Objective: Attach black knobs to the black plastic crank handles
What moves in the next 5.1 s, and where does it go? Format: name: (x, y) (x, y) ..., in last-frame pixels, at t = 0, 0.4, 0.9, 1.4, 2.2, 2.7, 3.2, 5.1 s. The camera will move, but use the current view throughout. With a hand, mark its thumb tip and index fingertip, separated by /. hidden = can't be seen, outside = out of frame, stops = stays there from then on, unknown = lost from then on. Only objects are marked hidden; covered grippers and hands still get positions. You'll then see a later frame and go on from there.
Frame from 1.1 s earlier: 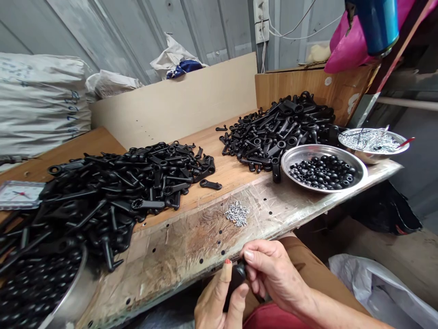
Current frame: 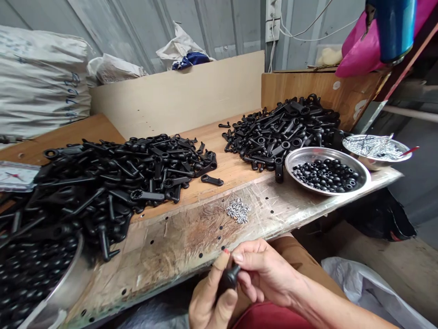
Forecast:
black plastic crank handle: (228, 281) (219, 301) (233, 294) (241, 283) (247, 290) (256, 298) (264, 265) hidden
black round knob: (236, 268) (234, 268) (246, 261) (254, 265) (250, 259) (256, 270) (258, 252) hidden
black plastic crank handle: (212, 180) (212, 180) (212, 180) (212, 180) (212, 180) (212, 180) (212, 180) (198, 277)
left hand: (224, 288)/(223, 257) (212, 279)/(216, 258) (227, 274)/(224, 256) (236, 286)/(234, 261) (250, 290)/(224, 252) unknown
right hand: (234, 254)/(233, 273) (235, 256)/(221, 269) (249, 253)/(234, 264) (257, 254)/(254, 282) (262, 290)/(238, 258) (251, 325)/(248, 283) (252, 275)/(252, 264) unknown

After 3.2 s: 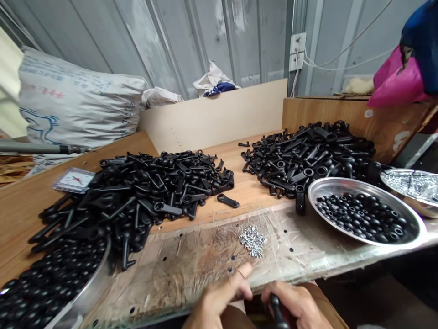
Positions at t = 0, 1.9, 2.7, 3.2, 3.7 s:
black plastic crank handle: (228, 200) (206, 317) outside outside outside
black round knob: hidden hidden (265, 291) (267, 302) (265, 308)
left hand: (233, 295)/(232, 254) (205, 295)/(213, 276) (240, 304)/(244, 274) (248, 313)/(247, 288) (241, 309)/(243, 293)

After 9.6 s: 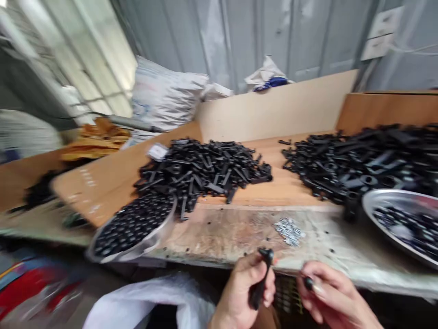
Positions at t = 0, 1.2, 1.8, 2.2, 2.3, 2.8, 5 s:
black plastic crank handle: (260, 279) (276, 280) (277, 293) (297, 304) (297, 304) (298, 300) (322, 300)
black round knob: hidden outside (315, 293) (310, 288) (309, 288) (311, 295) (317, 278)
left hand: (266, 263)/(277, 265) (278, 258)/(277, 257) (272, 267)/(284, 261) (300, 291)/(296, 276) (300, 288)/(296, 276) (299, 308)/(299, 286) (289, 286)/(286, 245)

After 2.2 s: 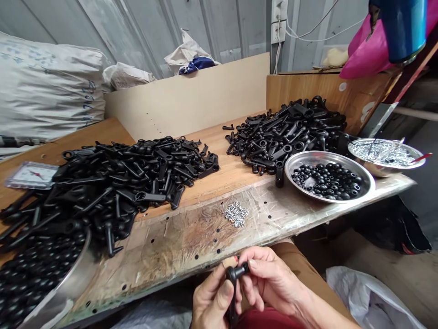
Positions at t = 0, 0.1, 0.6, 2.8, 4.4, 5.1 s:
black plastic crank handle: (232, 294) (232, 294) (237, 285) (256, 272) hidden hidden
black round knob: (246, 268) (245, 268) (247, 273) (252, 253) hidden hidden
left hand: (231, 282)/(234, 263) (231, 278)/(234, 262) (238, 293)/(239, 270) (231, 274)/(227, 234) (168, 197)/(154, 204) (201, 239)/(215, 236)
right hand: (247, 264)/(237, 268) (248, 265)/(237, 269) (249, 266)/(243, 275) (245, 291)/(249, 266) unknown

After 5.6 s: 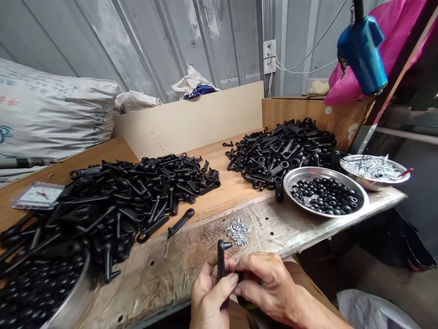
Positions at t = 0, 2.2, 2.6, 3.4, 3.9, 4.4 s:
black plastic crank handle: (222, 271) (243, 308) (245, 311) (245, 306) (244, 306) (253, 293)
black round knob: (239, 276) (251, 283) (253, 290) (249, 278) (244, 281) (249, 271)
left hand: (234, 273)/(224, 259) (235, 308)/(229, 261) (255, 325)/(238, 266) (252, 311)/(234, 259) (243, 317)/(231, 268) (237, 285)/(231, 239)
right hand: (232, 290)/(226, 277) (252, 279)/(244, 284) (252, 285)/(249, 294) outside/(244, 288) outside/(239, 295) (247, 312)/(244, 276)

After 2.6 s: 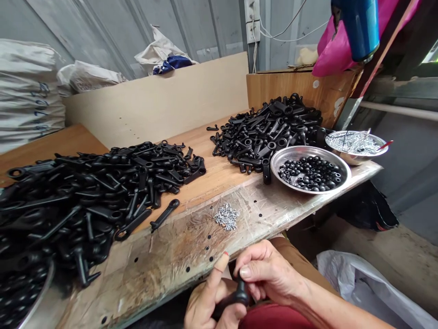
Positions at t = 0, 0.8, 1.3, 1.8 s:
black plastic crank handle: (231, 301) (232, 295) (231, 294) (240, 280)
black round knob: (241, 275) (236, 266) (231, 269) (236, 259)
left hand: (242, 311)/(223, 256) (240, 297)/(219, 251) (231, 303)/(216, 259) (226, 271)/(217, 228)
right hand: (239, 272)/(237, 279) (248, 319)/(231, 276) (225, 323)/(227, 282) (233, 302)/(231, 264)

